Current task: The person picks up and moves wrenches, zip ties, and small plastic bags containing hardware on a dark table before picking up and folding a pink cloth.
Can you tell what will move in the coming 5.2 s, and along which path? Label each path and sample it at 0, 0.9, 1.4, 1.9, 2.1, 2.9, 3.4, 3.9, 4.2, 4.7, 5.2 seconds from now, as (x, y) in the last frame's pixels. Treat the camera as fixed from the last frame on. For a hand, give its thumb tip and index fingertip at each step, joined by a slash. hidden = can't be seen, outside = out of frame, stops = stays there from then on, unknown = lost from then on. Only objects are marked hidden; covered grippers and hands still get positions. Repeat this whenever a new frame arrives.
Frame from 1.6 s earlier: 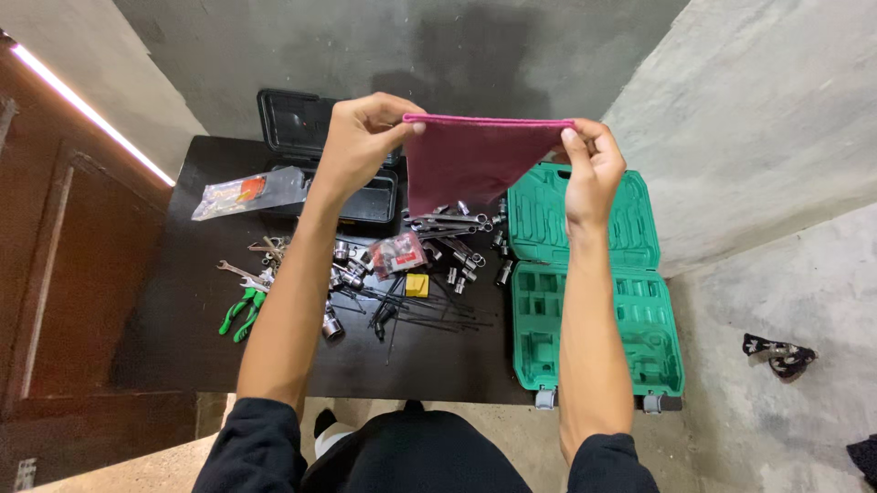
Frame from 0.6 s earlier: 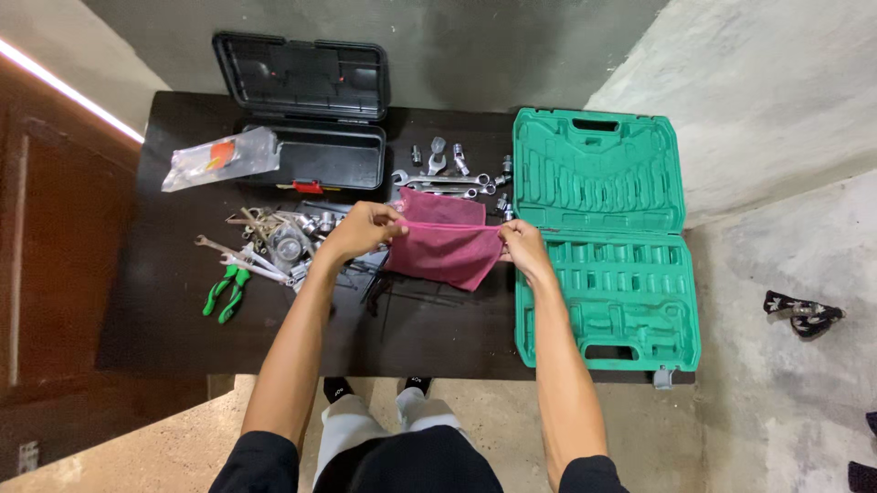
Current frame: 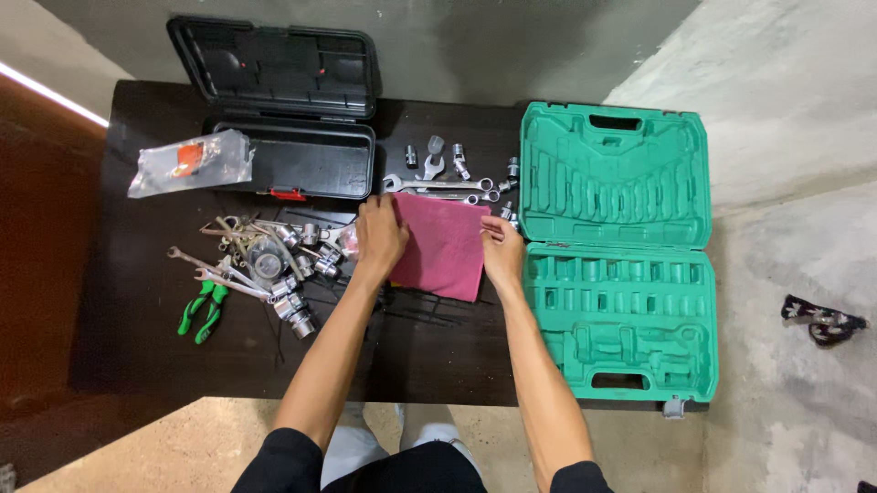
pink cloth: (440, 245) (450, 230) (494, 252) (438, 311) (442, 331) (368, 364) (379, 362) (409, 326) (350, 335) (366, 317) (422, 306)
left hand: (404, 222)/(389, 196) (445, 219)/(430, 223) (427, 249)/(394, 186) (341, 323)/(331, 310) (363, 342)/(358, 335) (293, 334)/(302, 325) (277, 294)/(289, 285) (306, 274)/(306, 233) (293, 260)/(295, 222) (229, 233)/(226, 208) (339, 297)/(355, 230)
right hand: (485, 233)/(486, 221) (428, 277)/(443, 217) (537, 242)/(528, 208) (509, 255)/(481, 236) (513, 269)/(487, 253) (432, 368)/(443, 346) (475, 365)/(494, 347) (522, 275)/(521, 228) (445, 297)/(421, 254) (437, 309)/(423, 278) (478, 291)/(452, 274)

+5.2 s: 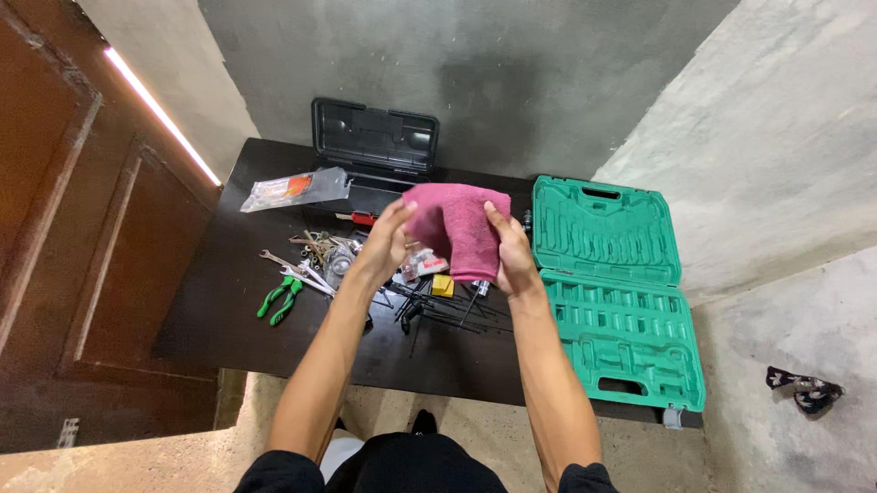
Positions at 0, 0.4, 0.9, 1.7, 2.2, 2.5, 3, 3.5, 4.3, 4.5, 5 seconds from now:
pink cloth: (456, 225) (446, 235) (430, 243) (448, 228) (452, 205) (478, 228) (464, 259) (455, 260) (456, 207) (480, 203) (479, 235)
small clear hardware bag with red label: (422, 262) (422, 262) (422, 262) (422, 262) (422, 262) (418, 249) (414, 238) (417, 240) (483, 202) (465, 234) (458, 247)
left hand: (415, 201)/(416, 191) (413, 219)/(415, 197) (398, 240)/(395, 219) (417, 228)/(403, 201) (451, 201)/(456, 192) (456, 272)/(477, 249) (406, 259)/(383, 251) (402, 255)/(403, 255) (432, 197)/(461, 196) (443, 214)/(469, 202) (427, 225)/(452, 206)
right hand: (491, 206)/(475, 203) (485, 222)/(479, 220) (466, 249)/(466, 233) (490, 209)/(489, 205) (479, 227)/(474, 221) (491, 218)/(472, 219) (467, 254)/(465, 251) (459, 254)/(456, 251) (446, 234)/(455, 197) (471, 210)/(488, 177) (486, 234)/(489, 214)

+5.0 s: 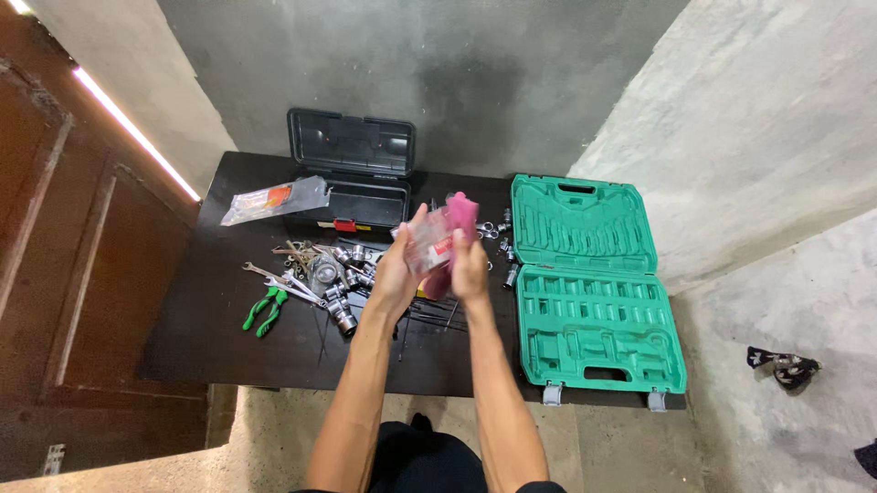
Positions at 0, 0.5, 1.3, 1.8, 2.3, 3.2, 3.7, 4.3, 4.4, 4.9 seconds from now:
pink cloth: (455, 233) (407, 214) (451, 264) (429, 216) (440, 211) (440, 229) (415, 227) (415, 223) (411, 223) (407, 230)
small clear hardware bag with red label: (426, 242) (439, 210) (429, 241) (411, 214) (414, 220) (405, 231) (451, 217) (443, 216) (438, 214) (431, 216)
left hand: (400, 225)/(425, 205) (396, 213)/(421, 202) (393, 222)/(413, 231) (431, 233)/(428, 207) (413, 230)/(443, 224) (387, 229)/(416, 213) (414, 236)/(437, 224) (412, 228)/(436, 222) (398, 225)/(423, 215) (394, 228)/(414, 213)
right hand: (461, 231)/(464, 213) (414, 236)/(426, 196) (463, 233)/(455, 226) (425, 240)/(432, 232) (432, 230)/(445, 197) (439, 234)/(441, 208) (411, 242)/(430, 202) (414, 239)/(431, 205) (410, 240)/(425, 202) (401, 250)/(415, 212)

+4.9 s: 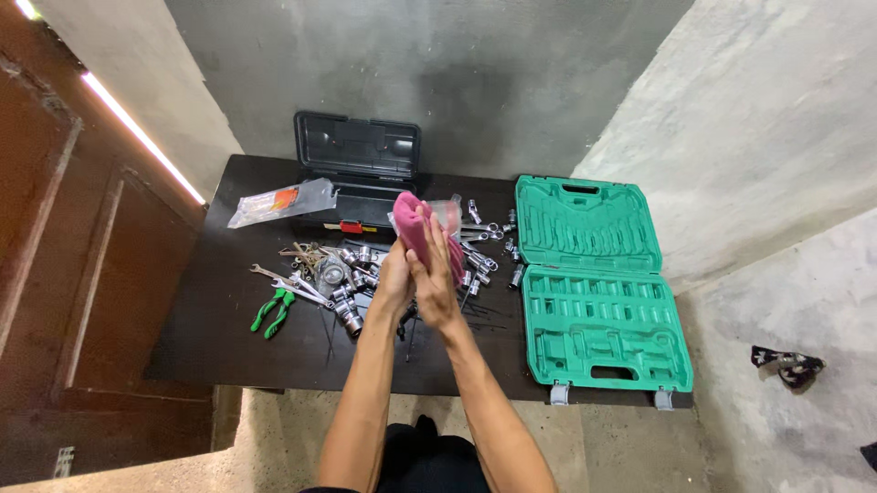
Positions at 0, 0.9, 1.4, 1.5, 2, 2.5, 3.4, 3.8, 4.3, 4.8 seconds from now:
pink cloth: (418, 231) (415, 216) (407, 216) (413, 212) (438, 210) (441, 212) (446, 213) (422, 208) (422, 221) (468, 233)
small clear hardware bag with red label: (441, 218) (384, 219) (387, 216) (385, 213) (461, 203) (466, 202) (416, 215) (404, 213) (444, 202) (435, 213)
left hand: (405, 230)/(424, 215) (383, 220)/(411, 207) (385, 219)/(416, 214) (386, 211)/(416, 204) (428, 211)/(446, 196) (434, 215)/(443, 198) (400, 213)/(424, 201) (410, 218)/(432, 205) (408, 224)/(423, 202) (404, 210)/(434, 201)
right hand: (413, 251)/(426, 214) (409, 237)/(425, 199) (399, 231)/(415, 200) (412, 230)/(426, 200) (433, 220)/(443, 186) (439, 220)/(448, 187) (445, 208)/(452, 180) (424, 220)/(432, 182) (412, 227)/(420, 187) (495, 212)/(473, 205)

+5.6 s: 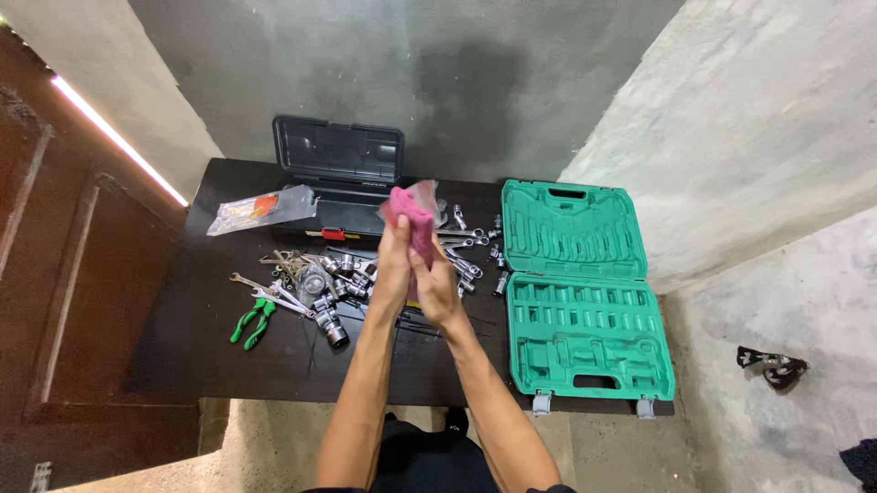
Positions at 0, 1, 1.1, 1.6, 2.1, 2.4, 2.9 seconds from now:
pink cloth: (411, 223) (443, 256) (444, 264) (432, 294) stops
small clear hardware bag with red label: (419, 201) (400, 233) (391, 242) (402, 258) (435, 235) (433, 224) (351, 207)
left hand: (399, 220)/(410, 201) (368, 231)/(385, 211) (362, 239)/(379, 221) (373, 261)/(389, 255) (428, 247)/(419, 237) (426, 237)/(416, 236) (317, 219)/(321, 213)
right hand: (412, 248)/(414, 227) (448, 247)/(437, 242) (450, 254)/(444, 249) (438, 267)/(432, 259) (462, 243)/(458, 236) (448, 239)/(442, 233) (366, 215)/(365, 209)

